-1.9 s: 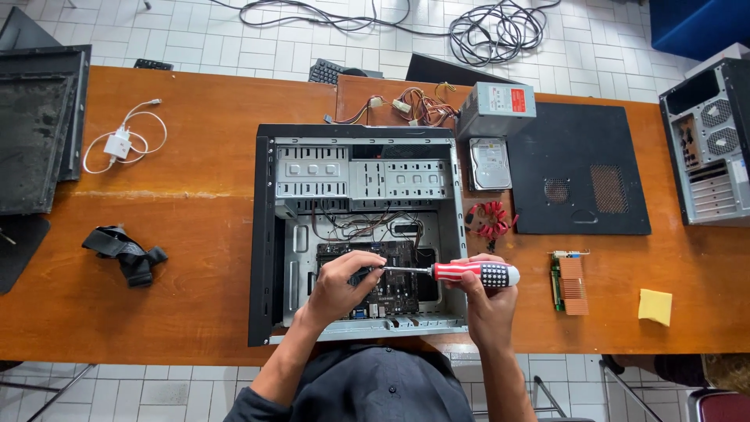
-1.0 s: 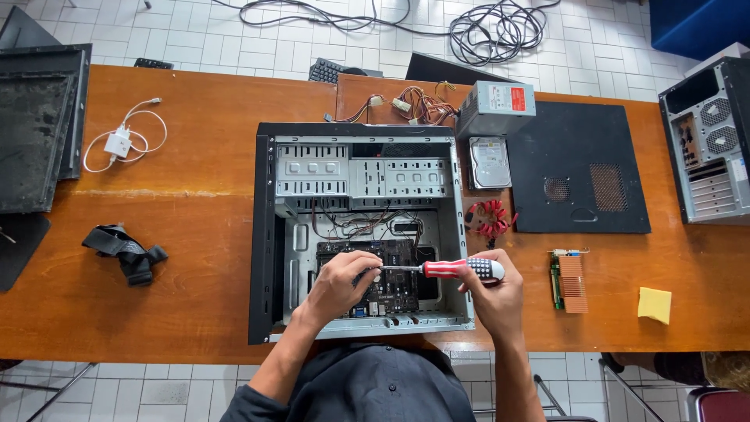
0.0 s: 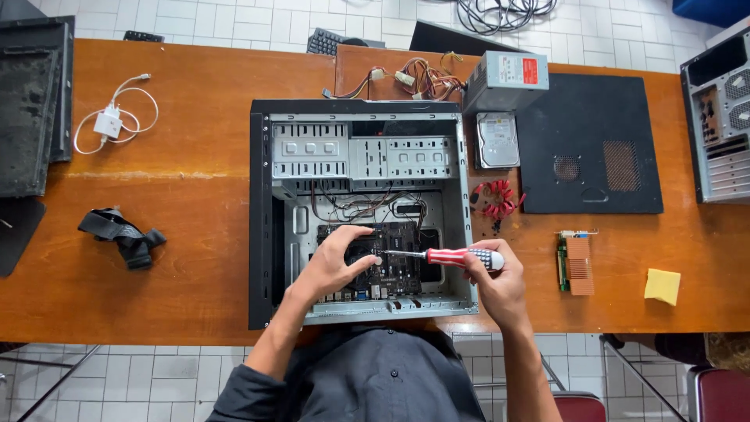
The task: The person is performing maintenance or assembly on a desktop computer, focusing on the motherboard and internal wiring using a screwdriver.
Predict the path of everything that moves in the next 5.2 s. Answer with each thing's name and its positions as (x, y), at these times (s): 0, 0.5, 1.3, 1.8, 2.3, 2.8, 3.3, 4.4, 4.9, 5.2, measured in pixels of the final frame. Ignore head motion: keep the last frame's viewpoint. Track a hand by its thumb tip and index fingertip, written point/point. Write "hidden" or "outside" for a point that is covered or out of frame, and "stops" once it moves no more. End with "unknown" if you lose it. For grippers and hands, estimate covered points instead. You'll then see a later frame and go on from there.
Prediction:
screwdriver with red and white stars-and-stripes handle: (449, 257) (417, 284) (405, 286) (405, 284) (400, 280) (400, 283) (400, 279) (396, 282) (400, 279) (399, 286)
left hand: (374, 257)/(372, 229) (356, 270)/(355, 253) (373, 272)/(374, 251) (399, 295)/(397, 292) (403, 294)/(403, 287) (404, 295)/(400, 283) (405, 293)/(404, 277) (407, 306)/(406, 284) (406, 297)/(402, 279) (401, 303)/(417, 287)
right hand: (466, 254)/(470, 249) (416, 288)/(423, 273) (400, 293)/(406, 278) (388, 286)/(413, 278) (385, 278)/(416, 279) (398, 283)/(418, 281) (403, 274)/(415, 276) (395, 289)/(401, 272) (395, 283)/(416, 284) (394, 291)/(392, 278)

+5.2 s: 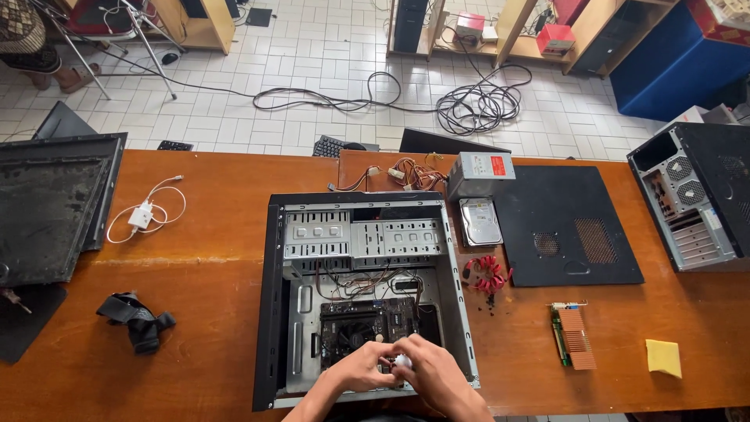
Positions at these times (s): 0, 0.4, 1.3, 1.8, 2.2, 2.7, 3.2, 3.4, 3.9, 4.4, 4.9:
left hand: (401, 378)/(416, 362) (403, 374)/(398, 359) (404, 386)/(407, 363) (394, 376)/(395, 361) (403, 383)/(404, 359) (368, 366)/(366, 344) (356, 365)/(354, 352) stops
right hand: (394, 367)/(391, 354) (385, 361)/(408, 353) (405, 372)/(400, 366) (393, 373)/(403, 356) (398, 378)/(410, 363) (400, 374)/(407, 361) (394, 371)/(409, 360) (405, 379)/(413, 356) (397, 375)/(414, 365) stops

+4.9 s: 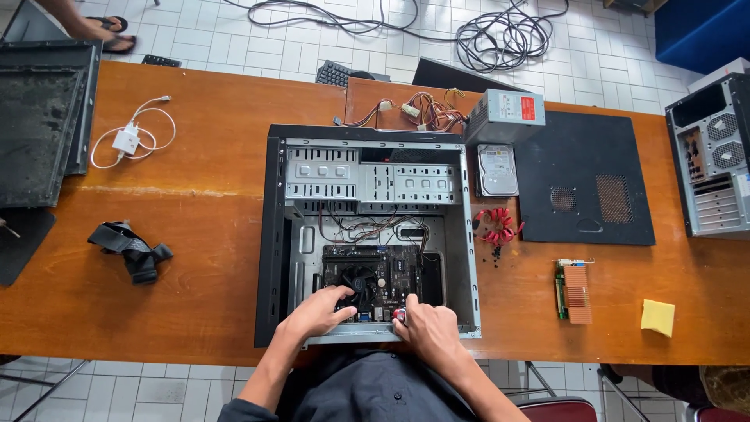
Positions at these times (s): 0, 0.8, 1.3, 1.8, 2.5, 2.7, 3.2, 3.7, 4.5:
screwdriver with red and white stars-and-stripes handle: (401, 314) (402, 312) (417, 279) (408, 243) (408, 241) (406, 243) (394, 237) (396, 240) (397, 250)
right hand: (396, 319)/(414, 316) (394, 315)/(417, 311) (416, 290)/(432, 277) (407, 251)/(420, 239) (405, 250)/(419, 238) (409, 253)/(411, 236) (388, 245)/(408, 233) (389, 243)/(408, 235) (389, 254)/(401, 245)

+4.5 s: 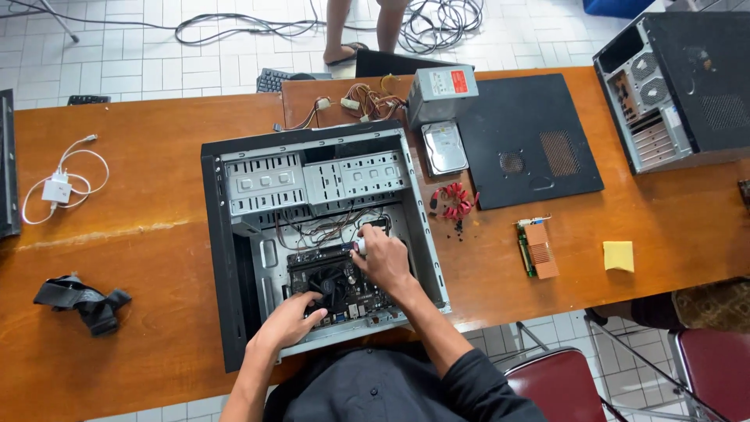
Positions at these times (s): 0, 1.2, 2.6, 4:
screwdriver with red and white stars-and-stripes handle: (359, 245) (506, 239) (473, 226) (356, 275)
left hand: (325, 310)/(320, 296) (322, 309)/(321, 297) (322, 306)/(320, 295) (333, 273)/(332, 261)
right hand: (352, 251)/(362, 239) (497, 212)/(505, 217) (466, 230)/(471, 231) (333, 269)/(335, 270)

